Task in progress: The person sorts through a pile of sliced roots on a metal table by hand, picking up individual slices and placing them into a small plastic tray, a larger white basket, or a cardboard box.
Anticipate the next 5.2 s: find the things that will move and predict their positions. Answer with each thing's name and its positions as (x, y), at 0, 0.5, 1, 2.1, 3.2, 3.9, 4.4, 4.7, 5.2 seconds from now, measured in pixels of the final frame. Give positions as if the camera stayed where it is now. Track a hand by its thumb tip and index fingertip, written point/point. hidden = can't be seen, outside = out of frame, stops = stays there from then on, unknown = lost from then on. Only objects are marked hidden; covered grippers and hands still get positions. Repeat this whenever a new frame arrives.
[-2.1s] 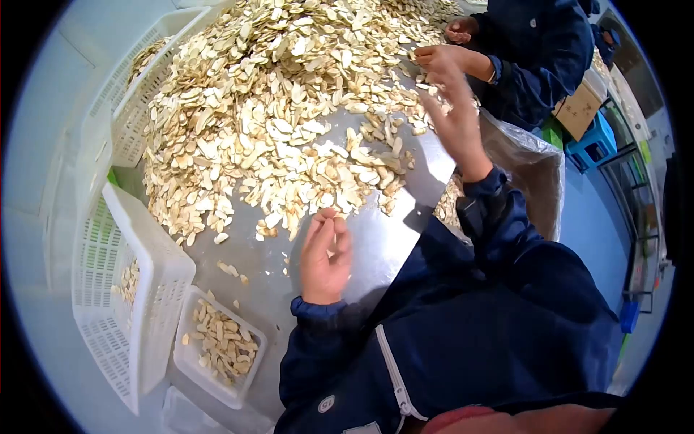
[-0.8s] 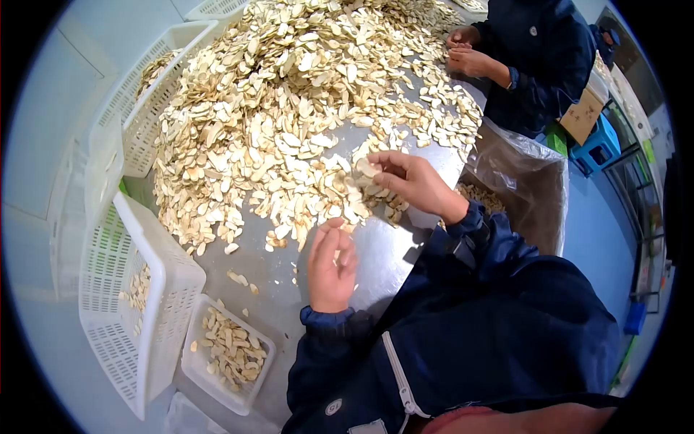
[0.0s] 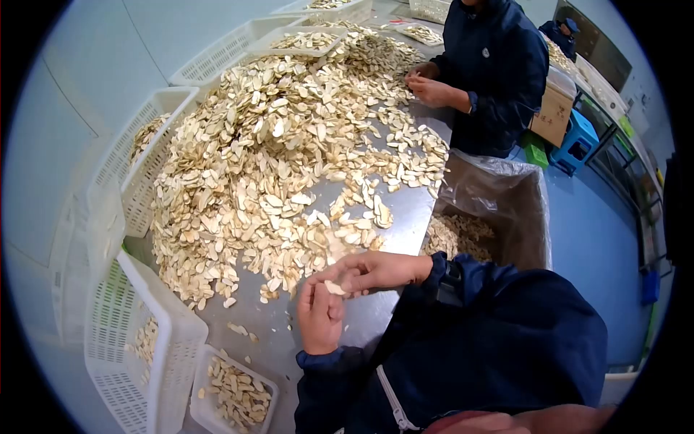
left hand: (316, 283)/(329, 276) (313, 279)/(316, 281) (314, 282)/(314, 282) (304, 278)/(309, 285) (317, 285)/(315, 281) (311, 281)/(313, 269) (302, 287)/(301, 271) (295, 279)/(311, 270) (297, 278)/(311, 271)
right hand: (344, 286)/(329, 281) (339, 280)/(333, 283) (343, 272)/(339, 272) (560, 294)/(606, 258) (339, 205)/(333, 201) (346, 213)/(344, 205) (252, 345)/(221, 330) (356, 234)/(345, 221) (387, 207)/(373, 202)

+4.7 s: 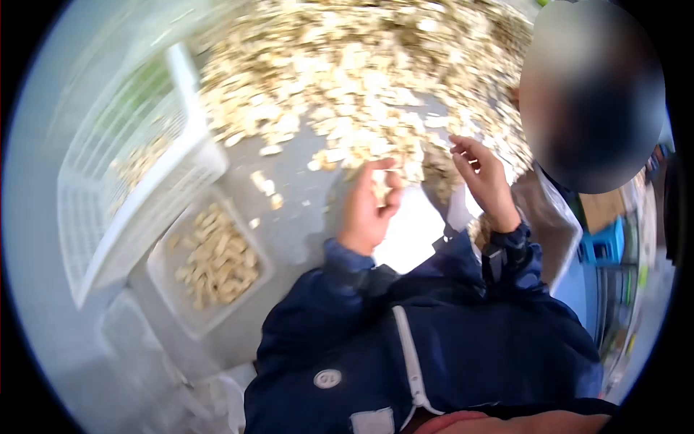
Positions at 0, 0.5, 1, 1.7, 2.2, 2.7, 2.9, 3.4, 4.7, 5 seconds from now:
handful of pale root slices: (381, 189) (383, 188) (388, 189) (402, 192) (390, 188) (384, 195) (386, 196) (385, 197) (376, 193) (377, 193)
pale oblong root slice: hidden hidden (473, 147) (408, 185) hidden hidden hidden hidden hidden hidden
left hand: (372, 162)/(391, 164) (375, 163)/(393, 165) (381, 164)/(399, 167) (403, 177)/(416, 159) (392, 171)/(394, 158) (385, 163)/(393, 166) (386, 163)/(394, 167) (387, 166)/(395, 168) (373, 162)/(382, 164) (376, 162)/(384, 161)
right hand: (457, 158)/(452, 141) (485, 156)/(477, 144) (476, 157)/(476, 146) (455, 162)/(454, 148) (448, 152)/(451, 145) (464, 149)/(462, 136) (477, 147)/(477, 130) (472, 161)/(470, 150) (438, 146)/(437, 128) (439, 146)/(443, 140)

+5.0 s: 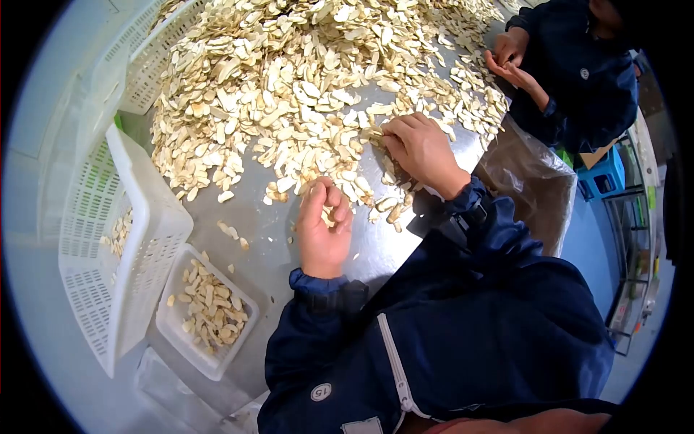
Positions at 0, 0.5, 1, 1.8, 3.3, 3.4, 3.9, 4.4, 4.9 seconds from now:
handful of pale root slices: (327, 216) (335, 204) (329, 209) (322, 214) (327, 212) stops
pale oval root slice: hidden (348, 177) (329, 209) hidden hidden hidden hidden hidden hidden
left hand: (318, 185)/(327, 181) (315, 177)/(337, 165) (315, 186)/(327, 178) (309, 187)/(321, 171) (314, 186)/(325, 172) (314, 187)/(326, 172) stops
right hand: (386, 142)/(390, 134) (373, 171)/(361, 156) (438, 145)/(431, 134) (389, 171)/(380, 147) (432, 136)/(427, 121) (403, 161)/(394, 144) (409, 156)/(402, 144) (411, 162)/(411, 150) (422, 170)/(416, 158)

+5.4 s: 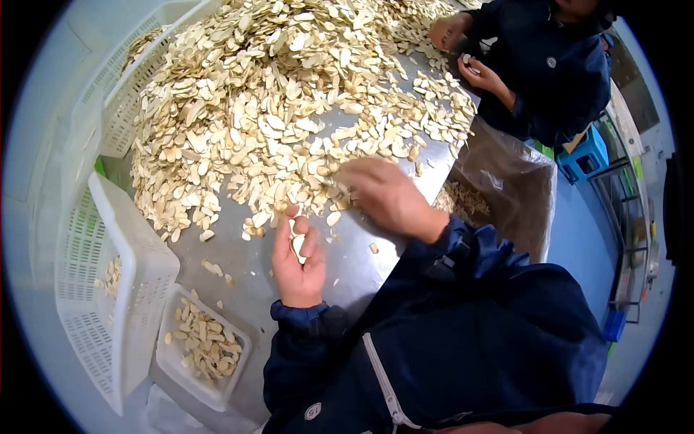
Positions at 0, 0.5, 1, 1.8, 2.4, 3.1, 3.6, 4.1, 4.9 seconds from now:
handful of pale root slices: (298, 243) (298, 244) (306, 244) (312, 246) (299, 245) (308, 246) (309, 244) (309, 238) (310, 236)
left hand: (283, 221)/(293, 207) (282, 219)/(293, 210) (291, 218)/(304, 208) (299, 218)/(313, 212) (283, 220)/(294, 214) (295, 220)/(302, 211) (294, 218)/(306, 211) (290, 219)/(307, 213) (288, 215)/(311, 211)
right hand: (360, 195)/(345, 178) (408, 161)/(404, 149) (396, 157)/(396, 146) (367, 171)/(357, 158) (388, 209)/(377, 191) (322, 136)/(313, 125) (334, 130)/(325, 120) (299, 174)/(292, 160) (322, 164)/(315, 156)

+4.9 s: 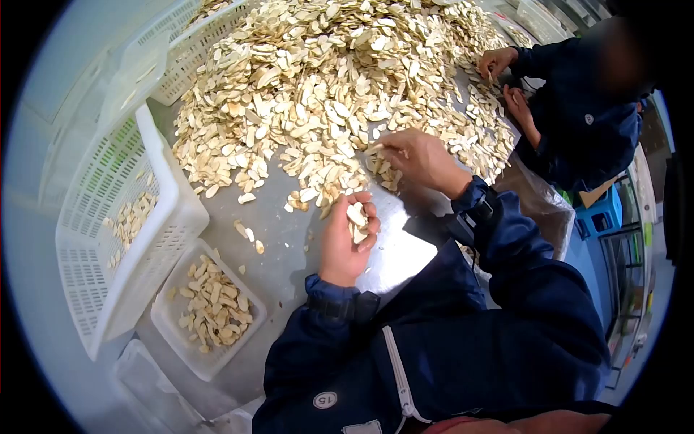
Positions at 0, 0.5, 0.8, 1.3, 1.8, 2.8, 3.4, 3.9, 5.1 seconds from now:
handful of pale root slices: (357, 220) (354, 220) (352, 221) (359, 224) (361, 216) (353, 214) (355, 219) (353, 217) (323, 262)
yellow-edged root slice: hidden hidden hidden (397, 143) (389, 195) (381, 195) (378, 201) (376, 201) hidden
left hand: (340, 195)/(364, 197) (338, 195)/(357, 198) (338, 197)/(354, 203) (357, 205)/(362, 193) (378, 207)/(378, 204) (370, 200)/(372, 199) (372, 204)/(369, 203) (371, 202)/(366, 205) (314, 238)/(326, 237)
right hand: (384, 156)/(378, 148) (422, 146)/(412, 139) (383, 121)/(379, 114) (404, 143)/(391, 127) (397, 194)/(385, 187) (394, 203)/(386, 194) (387, 211)/(382, 208) (386, 210)/(376, 202) (416, 134)/(396, 119)

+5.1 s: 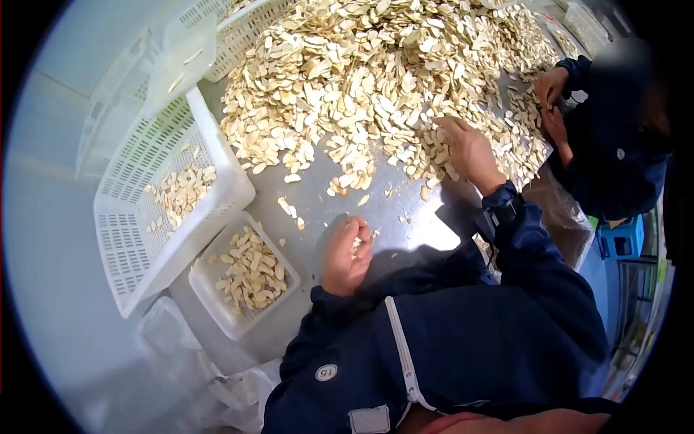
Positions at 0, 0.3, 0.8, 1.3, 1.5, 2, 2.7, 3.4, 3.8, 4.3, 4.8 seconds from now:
handful of pale root slices: (357, 245) (379, 228) stops
left hand: (351, 224)/(362, 223) (374, 205)/(386, 206) (373, 203)/(387, 205) (375, 204)/(388, 204) (375, 205)/(388, 204) (377, 208)/(387, 206) (374, 209)/(385, 208) (377, 203)/(389, 203) stops
right hand: (454, 139)/(437, 122) (410, 165)/(400, 148) (412, 137)/(414, 129) (419, 143)/(414, 132) (406, 153)/(404, 146) (392, 143)/(391, 136) (397, 186)/(394, 176) (448, 160)/(443, 143) (429, 125)/(429, 120) (432, 137)/(431, 131) (434, 144)/(433, 133)

